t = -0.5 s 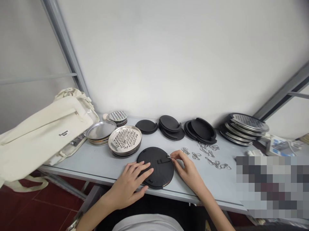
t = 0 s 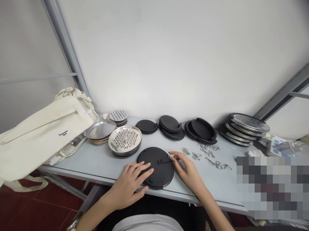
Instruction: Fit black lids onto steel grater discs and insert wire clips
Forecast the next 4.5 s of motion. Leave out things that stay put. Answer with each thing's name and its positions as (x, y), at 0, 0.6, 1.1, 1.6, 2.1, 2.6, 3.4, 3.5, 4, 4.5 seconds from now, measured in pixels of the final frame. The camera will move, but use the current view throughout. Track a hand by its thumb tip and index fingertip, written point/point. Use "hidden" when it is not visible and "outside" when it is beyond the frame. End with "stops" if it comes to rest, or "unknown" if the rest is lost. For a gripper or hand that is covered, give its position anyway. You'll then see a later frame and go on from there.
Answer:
right hand: (174, 158)/(169, 155) (173, 161)/(169, 157) (173, 160)/(170, 157) (173, 160)/(170, 158) (173, 161)/(171, 158) (173, 161)/(171, 157) (173, 161)/(171, 157) (172, 162)/(171, 157) (174, 158)/(172, 154) (176, 158)/(176, 160)

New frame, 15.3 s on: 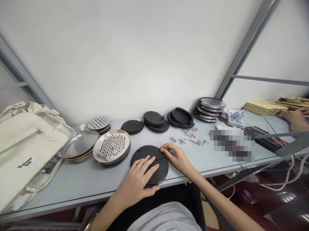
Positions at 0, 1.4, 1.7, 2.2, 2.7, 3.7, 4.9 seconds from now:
right hand: (163, 149)/(161, 151) (164, 151)/(166, 154) (164, 151)/(166, 155) (164, 151)/(166, 155) (165, 152)/(169, 159) (164, 152)/(170, 159) (165, 152)/(171, 159)

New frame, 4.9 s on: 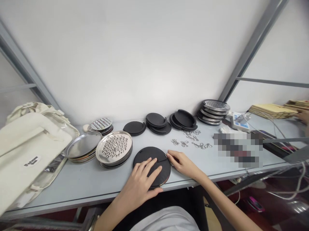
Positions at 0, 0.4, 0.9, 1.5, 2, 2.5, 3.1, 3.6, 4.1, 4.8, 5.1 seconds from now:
left hand: (159, 188)/(162, 168) (158, 183)/(160, 164) (154, 188)/(161, 169) (156, 192)/(163, 171) stops

